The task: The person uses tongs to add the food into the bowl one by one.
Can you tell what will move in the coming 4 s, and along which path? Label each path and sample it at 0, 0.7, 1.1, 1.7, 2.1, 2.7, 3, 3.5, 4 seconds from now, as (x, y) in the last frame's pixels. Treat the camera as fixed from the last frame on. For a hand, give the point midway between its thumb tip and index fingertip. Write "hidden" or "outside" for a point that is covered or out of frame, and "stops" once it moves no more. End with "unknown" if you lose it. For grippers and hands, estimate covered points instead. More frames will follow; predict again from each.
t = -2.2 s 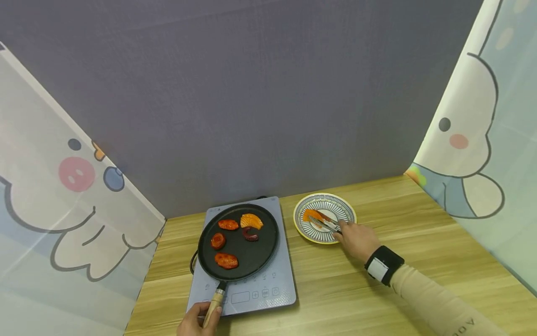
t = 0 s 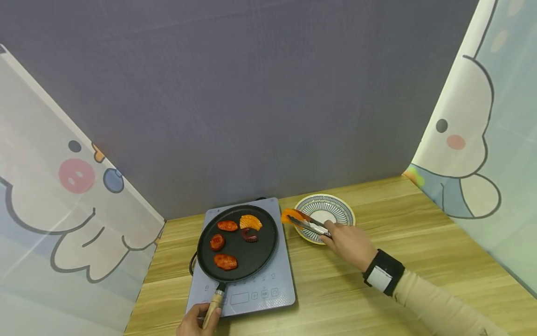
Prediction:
metal tongs: (312, 225) (299, 231) (289, 235) (282, 243) (278, 247) (274, 251) stops
orange pumpkin slice: (291, 216) (276, 221) (269, 225) (259, 234) (254, 239) (251, 243) (250, 245) (251, 252) (250, 252)
right hand: (325, 239) (313, 246) (305, 250) (294, 257) (289, 260) (287, 264) (285, 267) stops

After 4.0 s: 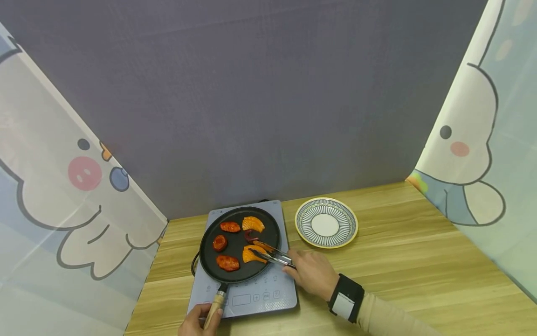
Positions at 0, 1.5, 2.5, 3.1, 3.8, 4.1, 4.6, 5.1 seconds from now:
metal tongs: (274, 256) (281, 252) (298, 245) (311, 243) (324, 242) (333, 239) (342, 239) (347, 238)
right hand: (288, 272) (289, 260) (311, 253) (322, 253) (337, 255) (344, 251) (355, 251) (361, 253)

